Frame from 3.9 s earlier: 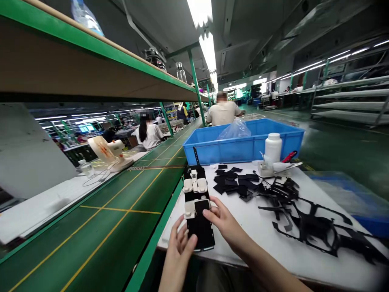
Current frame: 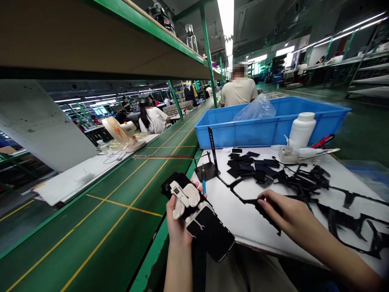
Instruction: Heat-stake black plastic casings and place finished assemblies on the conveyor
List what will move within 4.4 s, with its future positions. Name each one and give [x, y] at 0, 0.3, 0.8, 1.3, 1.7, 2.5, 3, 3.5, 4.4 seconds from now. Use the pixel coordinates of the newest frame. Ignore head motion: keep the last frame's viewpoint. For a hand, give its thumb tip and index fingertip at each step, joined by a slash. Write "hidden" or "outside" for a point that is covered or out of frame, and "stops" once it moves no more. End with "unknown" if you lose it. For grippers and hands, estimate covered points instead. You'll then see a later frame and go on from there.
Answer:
black plastic casing with white seat insert: [198, 215] [208, 215] [209, 215] [210, 213] [215, 208] [231, 222] [207, 206] [209, 201] [141, 208]
thin black plastic side frame: [249, 200] [230, 200] [232, 204] [230, 204] [236, 207] [250, 218] [230, 206] [230, 203] [165, 208]
left hand: [176, 194]/[189, 184] [190, 196]/[200, 192] [188, 198]/[193, 196] [193, 200]/[204, 190] [193, 189]/[214, 184] [205, 201]/[226, 192] [180, 181]/[209, 177] [177, 184]/[207, 177] [137, 194]/[140, 186]
right hand: [260, 205]/[259, 208] [250, 207]/[243, 206] [248, 214]/[242, 213] [245, 215]/[237, 215] [246, 202]/[239, 185] [235, 178]/[237, 182] [237, 202]/[232, 200] [238, 214]/[230, 212] [199, 184]/[197, 185]

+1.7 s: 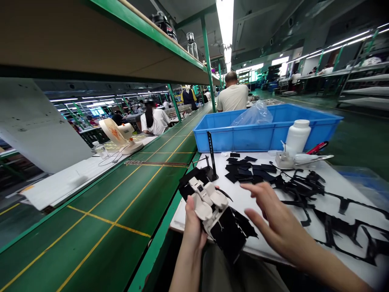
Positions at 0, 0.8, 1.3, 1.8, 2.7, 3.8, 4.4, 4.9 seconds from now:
black plastic casing with white seat insert: [213, 213] [230, 228] [206, 211] [208, 206] [137, 213] [198, 207] stops
thin black plastic side frame: [235, 213] [250, 224] [229, 212] [229, 208] [162, 213] [209, 195] stops
blue-handled soldering iron: [202, 186] [202, 186] hidden hidden [201, 190] [241, 189] [256, 189] [256, 189]
left hand: [192, 194]/[212, 189] [204, 206]/[225, 197] [179, 185]/[208, 181] [176, 188]/[206, 181] [133, 199]/[136, 190] [204, 197]/[209, 193] stops
right hand: [245, 208]/[238, 190] [234, 183]/[236, 187] [236, 207]/[230, 205] [237, 220]/[228, 218] [197, 189]/[195, 190] [234, 189]/[233, 187] [246, 185]/[252, 187] [244, 186]/[252, 188]

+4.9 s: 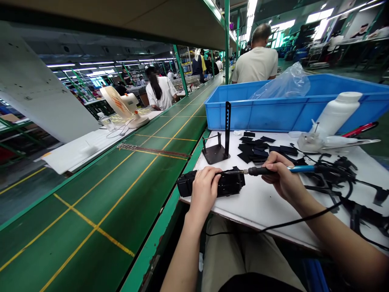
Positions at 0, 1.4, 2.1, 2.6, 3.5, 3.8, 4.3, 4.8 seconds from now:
black plastic casing with white seat insert: [211, 183] [212, 183] [213, 182] [207, 182] [225, 200] [224, 200] stops
blue-handled soldering iron: [280, 170] [280, 169] [251, 184] [259, 183] [291, 180] [289, 179] stops
left hand: [219, 175]/[224, 173] [219, 176]/[223, 173] [226, 176]/[230, 176] [180, 164]/[183, 153] [212, 166]/[211, 160] [213, 167]/[211, 162] [213, 168]/[212, 163] [213, 170]/[214, 167]
right hand: [265, 166]/[274, 169] [267, 165]/[275, 168] [240, 178]/[236, 176] [244, 178]/[243, 184] [275, 176]/[269, 180] [273, 176]/[268, 180] [273, 175]/[267, 179] [271, 174]/[266, 178]

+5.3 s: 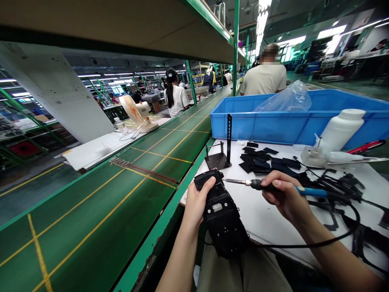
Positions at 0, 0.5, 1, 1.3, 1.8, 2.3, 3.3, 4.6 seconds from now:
black plastic casing with white seat insert: [221, 213] [223, 215] [223, 217] [222, 217] [190, 221] [190, 205] [254, 208] [260, 202]
blue-handled soldering iron: [282, 189] [281, 189] [280, 188] [279, 191] [226, 180] [211, 174] stops
small flat black plastic plate: hidden hidden hidden hidden hidden hidden [265, 155] [286, 219]
left hand: [215, 178]/[216, 177] [217, 179]/[219, 177] [217, 179]/[218, 179] [215, 178]/[216, 177] [172, 183]/[177, 178] [180, 169]/[181, 161] [301, 229]/[278, 214] [276, 223]/[281, 226]
right hand: [271, 183]/[265, 186] [269, 183]/[264, 186] [268, 182]/[264, 185] [266, 184]/[261, 188] [225, 179]/[218, 177] [228, 169]/[216, 165] [266, 159]/[265, 157] [310, 237]/[291, 227]

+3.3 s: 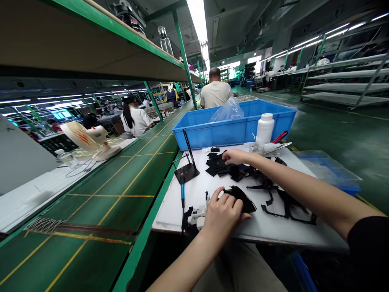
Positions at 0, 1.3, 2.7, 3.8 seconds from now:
black plastic casing with white seat insert: [219, 211] [221, 204] [221, 202] [222, 199]
small flat black plastic plate: [224, 160] [244, 212] [239, 210] [239, 206]
left hand: [253, 216]/[237, 210] [234, 218]/[238, 220] [238, 221]/[235, 219] [241, 220]/[241, 215]
right hand: [225, 163]/[225, 162] [260, 220]/[248, 217] [257, 223]/[243, 217] [252, 219]/[242, 214]

